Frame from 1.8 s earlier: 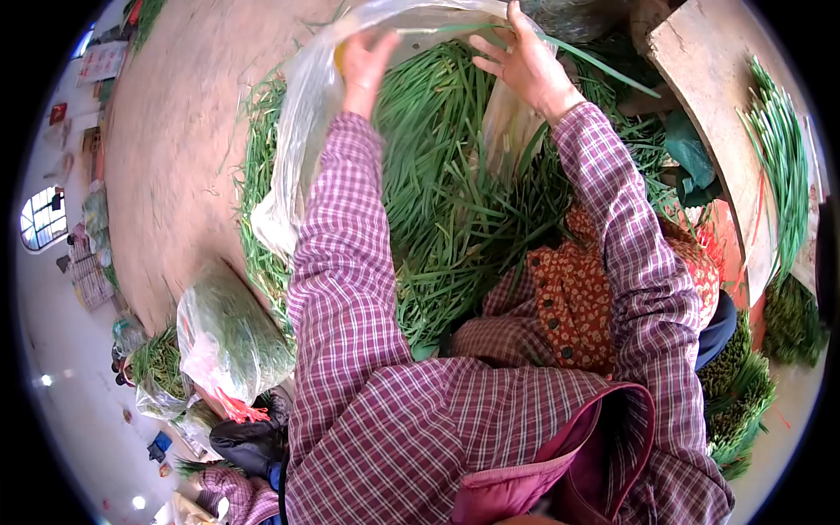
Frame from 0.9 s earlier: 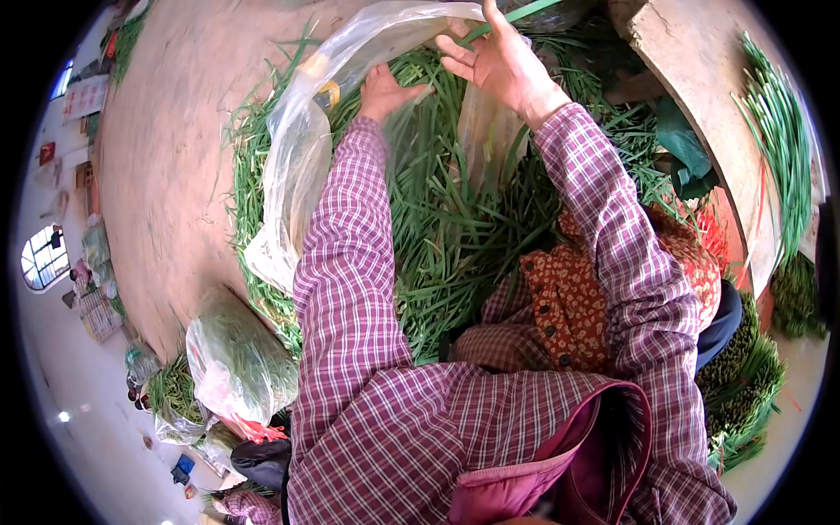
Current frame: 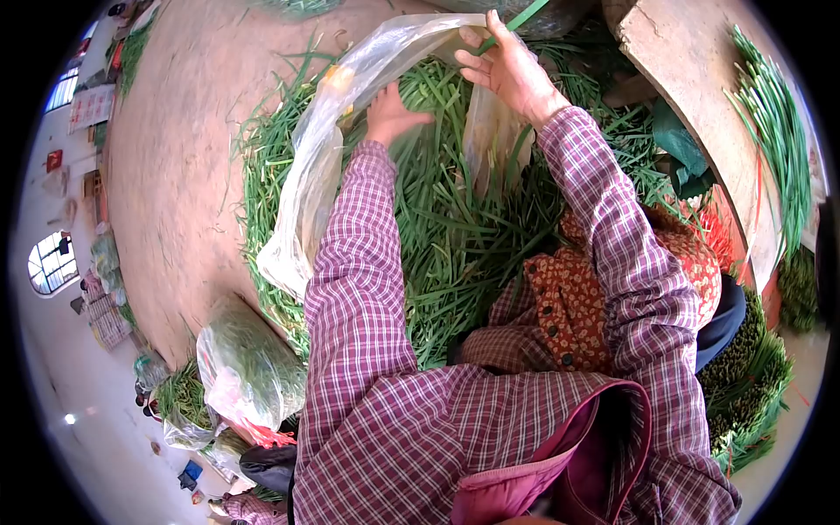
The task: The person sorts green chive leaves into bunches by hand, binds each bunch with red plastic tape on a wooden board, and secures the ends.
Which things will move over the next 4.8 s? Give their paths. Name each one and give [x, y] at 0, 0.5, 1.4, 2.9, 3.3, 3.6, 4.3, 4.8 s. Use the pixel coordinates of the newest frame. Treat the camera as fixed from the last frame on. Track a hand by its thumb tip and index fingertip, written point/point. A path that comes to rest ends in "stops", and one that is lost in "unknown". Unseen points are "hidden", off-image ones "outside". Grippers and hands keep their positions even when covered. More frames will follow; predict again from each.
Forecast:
clear plastic bag of chives: [387, 142] [396, 148] [391, 153] outside stops
bunch of green chives: hidden hidden hidden [649, 198] [575, 357] [565, 354] [504, 274] [472, 217]
single chive stalk: [521, 17] [535, 20] [529, 36] hidden hidden hidden hidden hidden
left hand: [428, 120]/[393, 81] [427, 118]/[405, 87] [383, 134]/[350, 111] [370, 325]/[332, 236] [510, 384]/[589, 276] [533, 413]/[562, 374] [501, 377]/[501, 283] [466, 319]/[452, 260]
right hand: [492, 16]/[472, 20] [499, 21]/[480, 26] [476, 55]/[471, 62] [715, 99]/[698, 60] [738, 282]/[717, 214] [742, 201]/[628, 116] [692, 238]/[683, 201] [765, 228]/[769, 176]

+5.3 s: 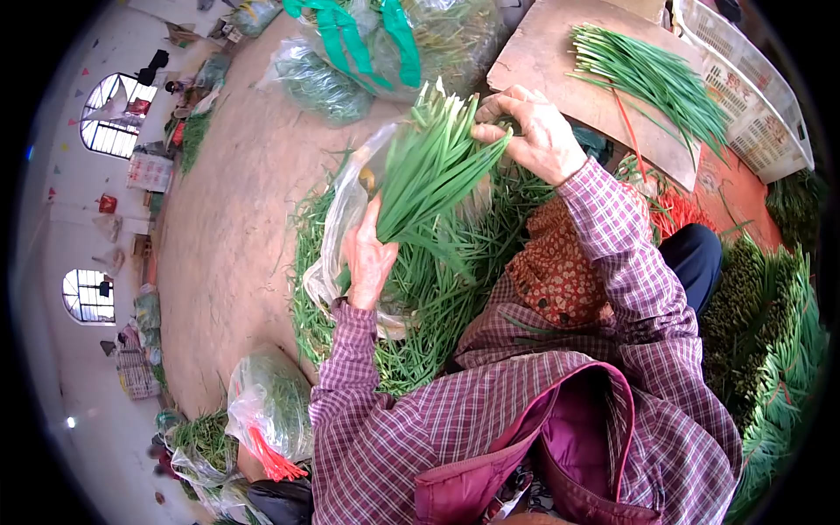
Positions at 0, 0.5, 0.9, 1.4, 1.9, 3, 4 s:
bunch of green chives: [420, 181] [414, 185] [419, 197] [420, 201] [432, 201] [409, 205] [409, 205]
left hand: [393, 237]/[383, 191] [361, 240]/[362, 180] [373, 237]/[389, 176] [361, 241]/[383, 183] [371, 239]/[398, 181] [358, 232]/[359, 191] [356, 230]/[364, 188]
right hand: [479, 137]/[485, 121] [536, 101]/[545, 101] [449, 145]/[474, 123] [496, 122]/[506, 96] [465, 142]/[467, 130] [523, 120]/[538, 115] [498, 139]/[516, 129]

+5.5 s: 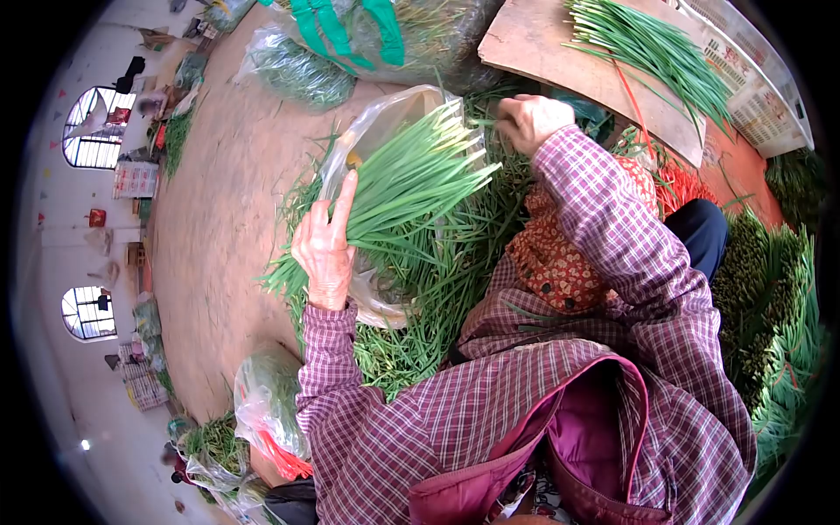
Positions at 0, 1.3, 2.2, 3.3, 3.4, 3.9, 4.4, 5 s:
bunch of green chives: [400, 190] [358, 183] [403, 207] [383, 216] [381, 213] [412, 222] [401, 217] [396, 227]
long chive leaf: hidden hidden hidden hidden hidden hidden [543, 222] [610, 163]
left hand: [332, 234]/[349, 174] [348, 236]/[334, 206] [399, 263]/[404, 251] [379, 255]/[388, 252] [381, 252]/[391, 250] [412, 272]/[423, 268] [404, 273]/[417, 276] [398, 291]/[411, 292]
right hand: [499, 127]/[504, 121] [570, 122]/[574, 115] [437, 147]/[445, 144] [489, 216]/[459, 177] [478, 250]/[429, 214] [415, 120]/[426, 112] [456, 186]/[460, 200] [525, 106]/[538, 102]

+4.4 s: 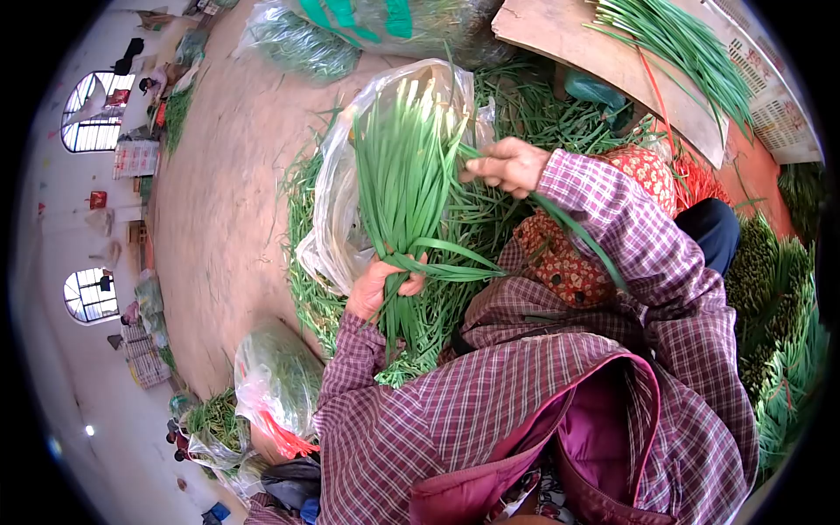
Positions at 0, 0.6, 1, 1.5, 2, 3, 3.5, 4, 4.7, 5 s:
bunch of green chives: [407, 199] [402, 210] [404, 204] [402, 206] [408, 205] [415, 206] [428, 210] [441, 217] [412, 204] [413, 202]
long chive leaf: [558, 213] [630, 154] hidden hidden hidden hidden hidden hidden hidden hidden
left hand: [409, 259]/[423, 262] [402, 277]/[416, 278] [401, 274]/[416, 276] [400, 272]/[416, 278] [411, 272]/[427, 270] [416, 275]/[427, 265] [423, 281]/[430, 275] [434, 287]/[439, 277] [418, 269]/[423, 251] [424, 266]/[432, 251]
right hand: [468, 169]/[471, 183] [545, 87]/[557, 83] [467, 145]/[481, 139] [507, 93]/[505, 77] [451, 151]/[457, 141] [493, 135]/[492, 114] [531, 85]/[528, 66] [464, 75]/[477, 67] [440, 169]/[460, 158] [446, 172]/[462, 165]

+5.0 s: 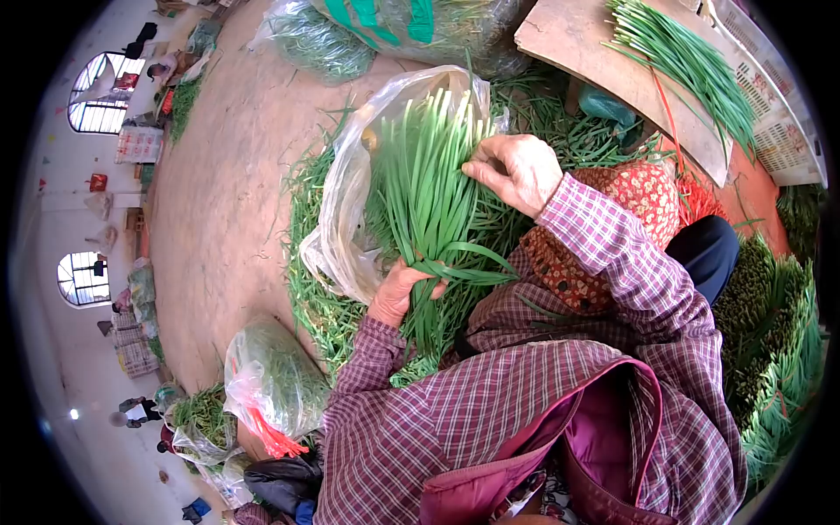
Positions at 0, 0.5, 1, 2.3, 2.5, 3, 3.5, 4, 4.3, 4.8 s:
bunch of green chives: [429, 203] [411, 200] [402, 194] [451, 207] [448, 205] [457, 206] [456, 209] [455, 205] [399, 200] [404, 166]
long chive leaf: hidden [544, 102] [566, 81] hidden hidden hidden hidden hidden hidden hidden
left hand: [436, 267]/[444, 252] [418, 255]/[433, 250] [407, 245]/[420, 239] [446, 268]/[443, 241] [443, 268]/[441, 244] [445, 271]/[443, 240] [444, 270]/[442, 248] [442, 270]/[439, 239] [399, 258]/[400, 235] [428, 218]/[420, 199]
right hand: [470, 174]/[484, 169] [598, 75]/[586, 88] [712, 70]/[695, 65] [472, 119]/[472, 105] [481, 144]/[482, 128] [540, 67]/[543, 66] [479, 157]/[481, 144] [516, 95]/[523, 90] [568, 96]/[582, 85] [463, 192]/[458, 171]

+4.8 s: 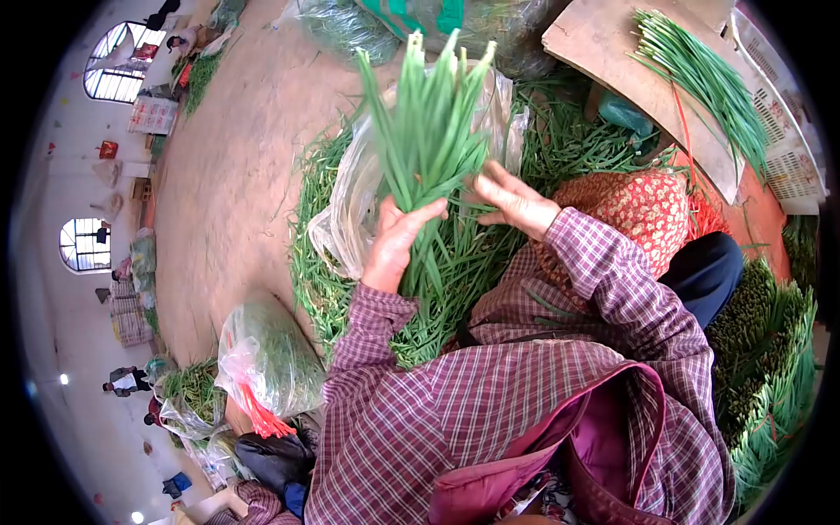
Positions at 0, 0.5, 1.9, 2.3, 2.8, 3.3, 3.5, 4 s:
bunch of green chives: [423, 151] [532, 155] [530, 214] [518, 177] [496, 180] [509, 172] [510, 172] [516, 171]
left hand: [441, 204]/[435, 185] [543, 266]/[507, 163] [506, 147]/[501, 124] [334, 114]/[351, 95] [442, 86]/[437, 59] [482, 89]/[474, 58] [485, 90]/[475, 59] [491, 88]/[479, 57]
right hand: [480, 180]/[475, 161] [519, 129]/[497, 129] [504, 131]/[494, 120] [642, 18]/[623, 12] [497, 71]/[500, 66] [478, 68]/[476, 70] [483, 67]/[478, 63] [492, 68]/[483, 62]

